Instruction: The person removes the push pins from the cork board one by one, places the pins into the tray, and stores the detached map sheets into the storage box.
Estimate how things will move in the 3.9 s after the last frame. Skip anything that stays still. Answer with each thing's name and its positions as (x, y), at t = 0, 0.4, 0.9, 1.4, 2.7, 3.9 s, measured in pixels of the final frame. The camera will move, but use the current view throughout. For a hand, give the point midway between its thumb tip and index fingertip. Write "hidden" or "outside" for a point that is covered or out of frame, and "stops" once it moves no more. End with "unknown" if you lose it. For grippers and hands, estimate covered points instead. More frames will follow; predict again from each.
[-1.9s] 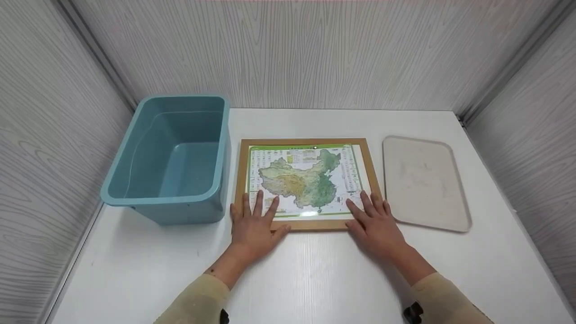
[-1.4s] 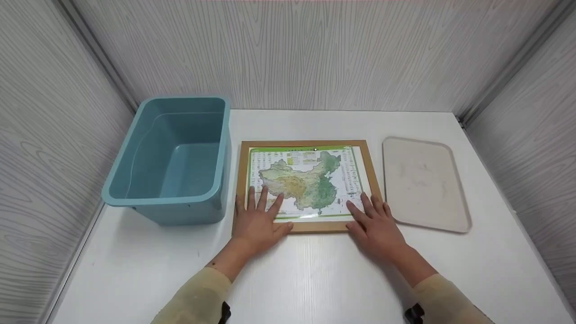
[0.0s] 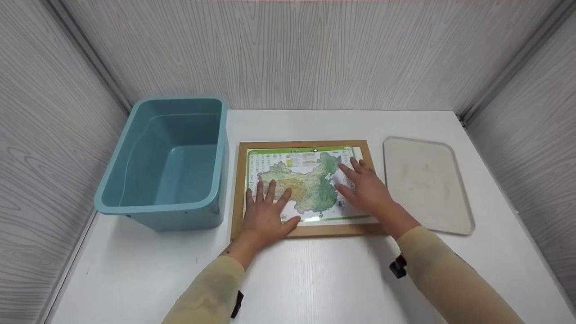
right hand: (333, 170) (323, 160) (314, 151) (310, 148) stops

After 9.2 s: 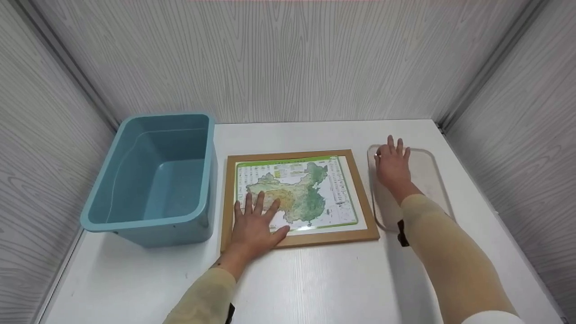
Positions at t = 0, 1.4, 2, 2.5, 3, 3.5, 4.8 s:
small metal push pin: (376, 156) (386, 171) (384, 173) hidden hidden hidden (384, 174)
right hand: (374, 151) (385, 166) (386, 165) (383, 161) (367, 155) (342, 162) (324, 174)

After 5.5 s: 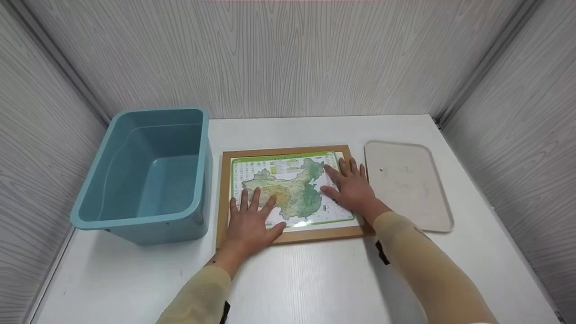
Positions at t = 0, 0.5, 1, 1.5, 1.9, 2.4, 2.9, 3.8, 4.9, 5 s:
right hand: (320, 171) (319, 172) (319, 172) (319, 171) (320, 171) (320, 168) (321, 160) (328, 156) stops

